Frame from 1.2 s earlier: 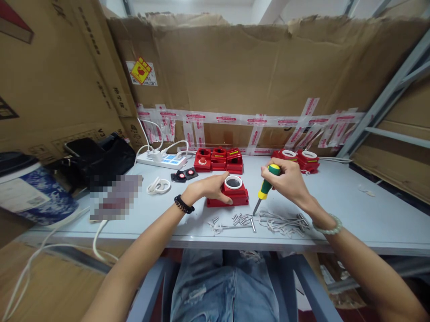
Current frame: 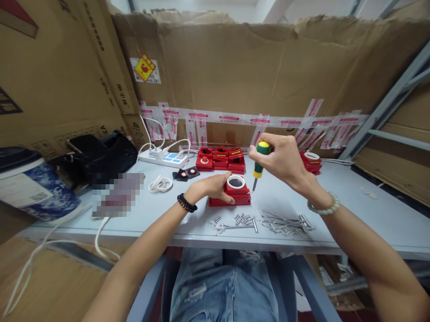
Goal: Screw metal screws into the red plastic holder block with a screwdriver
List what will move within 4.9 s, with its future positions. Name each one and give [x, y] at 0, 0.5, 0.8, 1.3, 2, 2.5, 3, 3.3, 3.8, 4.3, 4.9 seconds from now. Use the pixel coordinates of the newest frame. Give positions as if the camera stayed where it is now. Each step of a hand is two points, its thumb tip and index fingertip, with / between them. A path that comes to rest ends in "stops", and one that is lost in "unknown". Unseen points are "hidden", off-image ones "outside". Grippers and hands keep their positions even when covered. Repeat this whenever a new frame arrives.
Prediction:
green and yellow screwdriver: [259, 163] [255, 163] [253, 163] [254, 164] [255, 164] [257, 165] [255, 168] [251, 167] [254, 166] [254, 164] [256, 163]
left hand: [234, 204]/[233, 182] [233, 204]/[235, 180] [233, 204]/[235, 181] [233, 204]/[236, 179] [233, 204]/[236, 181] [233, 204]/[235, 182] [233, 203]/[233, 184] [232, 204]/[233, 183] [240, 199]/[237, 175] [261, 175]/[254, 171] [259, 170]/[252, 168]
right hand: [254, 147]/[264, 155] [249, 149]/[260, 155] [245, 149]/[254, 155] [247, 149]/[259, 154] [247, 147]/[255, 151] [254, 155]/[246, 144] [243, 150]/[246, 155] [248, 152]/[239, 150] [247, 148]/[263, 157] [250, 150]/[245, 142] [250, 154]/[245, 146]

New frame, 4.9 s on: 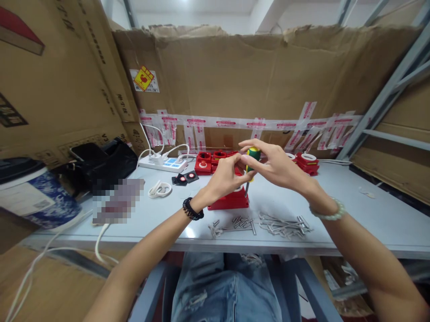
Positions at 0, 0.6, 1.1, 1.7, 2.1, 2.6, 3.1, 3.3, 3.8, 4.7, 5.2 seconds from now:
green and yellow screwdriver: [251, 165] [251, 166] [249, 167] [252, 166] [250, 167] [250, 166] [250, 167] [248, 167] [266, 150] [255, 184] [261, 170]
red plastic holder block with white ring: [229, 199] [229, 199] [229, 199] [229, 199] [229, 199] [229, 199] [229, 194] [230, 193] [223, 184] [232, 191] [232, 191]
left hand: [254, 173]/[248, 171] [258, 172]/[254, 175] [251, 171]/[251, 174] [255, 175]/[250, 170] [251, 173]/[251, 174] [254, 174]/[249, 173] [240, 195]/[242, 173] [225, 203]/[230, 180] [225, 192]/[217, 170] [227, 199]/[222, 202] [227, 193]/[228, 185]
right hand: [245, 157]/[240, 150] [248, 158]/[244, 151] [250, 163]/[242, 149] [244, 159]/[249, 153] [248, 163]/[241, 153] [245, 164]/[238, 153] [240, 157]/[253, 158] [237, 155]/[251, 158] [266, 137]/[275, 143] [251, 168]/[260, 172] [259, 151]/[271, 157]

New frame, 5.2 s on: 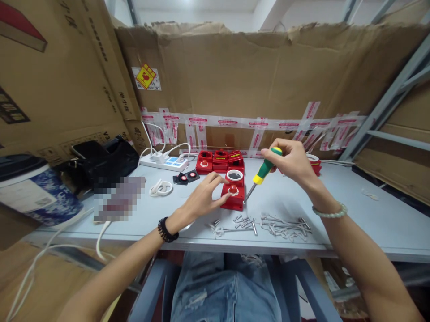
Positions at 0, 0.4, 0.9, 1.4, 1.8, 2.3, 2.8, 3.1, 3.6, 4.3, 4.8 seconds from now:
green and yellow screwdriver: [263, 171] [263, 163] [262, 163] [255, 166] [249, 167] [247, 164] [243, 168] [250, 167] stops
left hand: [229, 193]/[230, 185] [238, 203]/[241, 173] [236, 201]/[240, 172] [236, 203]/[243, 175] [236, 203]/[241, 177] [248, 175]/[242, 173] [253, 178]/[245, 180] [258, 177]/[245, 174] [252, 175]/[245, 172] [245, 173]/[246, 173] [251, 174]/[250, 175]
right hand: [262, 152]/[273, 158] [263, 145]/[275, 152] [261, 145]/[272, 152] [254, 151]/[267, 155] [244, 154]/[254, 159] [241, 159]/[239, 147] [237, 164]/[230, 155] [238, 155]/[248, 155] [239, 155]/[249, 156] [241, 160]/[236, 150] [242, 160]/[238, 153]

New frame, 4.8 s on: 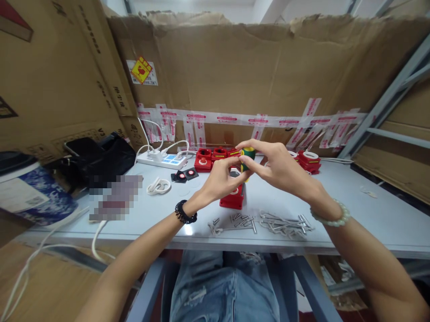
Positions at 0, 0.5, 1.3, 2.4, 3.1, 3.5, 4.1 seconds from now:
green and yellow screwdriver: [247, 164] [246, 163] [249, 163] [247, 169] [248, 169] [250, 167] [258, 163]
left hand: [250, 171]/[249, 173] [246, 168]/[247, 165] [255, 174]/[243, 170] [235, 200]/[242, 168] [236, 201]/[241, 169] [236, 199]/[241, 169] [243, 197]/[234, 167]
right hand: [242, 157]/[237, 151] [245, 157]/[238, 146] [235, 154]/[250, 155] [248, 166]/[234, 159] [244, 164]/[232, 154] [243, 155]/[250, 161] [256, 145]/[257, 153]

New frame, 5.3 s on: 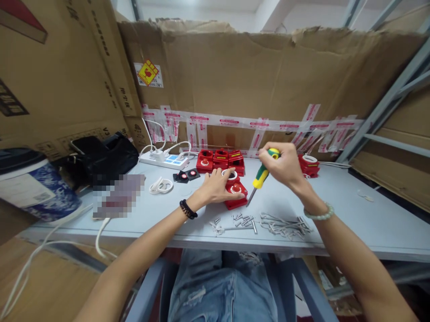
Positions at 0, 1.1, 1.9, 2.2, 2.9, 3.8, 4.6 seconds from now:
green and yellow screwdriver: [263, 173] [259, 166] [256, 170] [252, 170] [246, 168] stops
left hand: [245, 196]/[235, 169] [228, 198]/[231, 174] [229, 200]/[228, 176] [234, 200]/[234, 174] [249, 180]/[244, 176] [252, 178]/[246, 172] [252, 179]/[246, 172]
right hand: [263, 152]/[265, 161] [261, 145]/[263, 155] [257, 150]/[259, 160] [250, 151]/[253, 160] [236, 157]/[252, 156] [238, 157]/[253, 157] [239, 159]/[247, 159]

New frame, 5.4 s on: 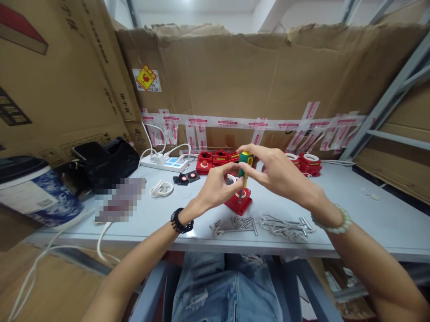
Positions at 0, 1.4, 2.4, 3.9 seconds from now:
green and yellow screwdriver: [244, 170] [243, 171] [243, 173] [312, 173]
left hand: [244, 178]/[246, 174] [242, 179]/[244, 176] [234, 203]/[241, 177] [257, 181]/[242, 173]
right hand: [239, 164]/[237, 154] [240, 166]/[234, 154] [238, 167]/[233, 159] [310, 158]/[321, 162]

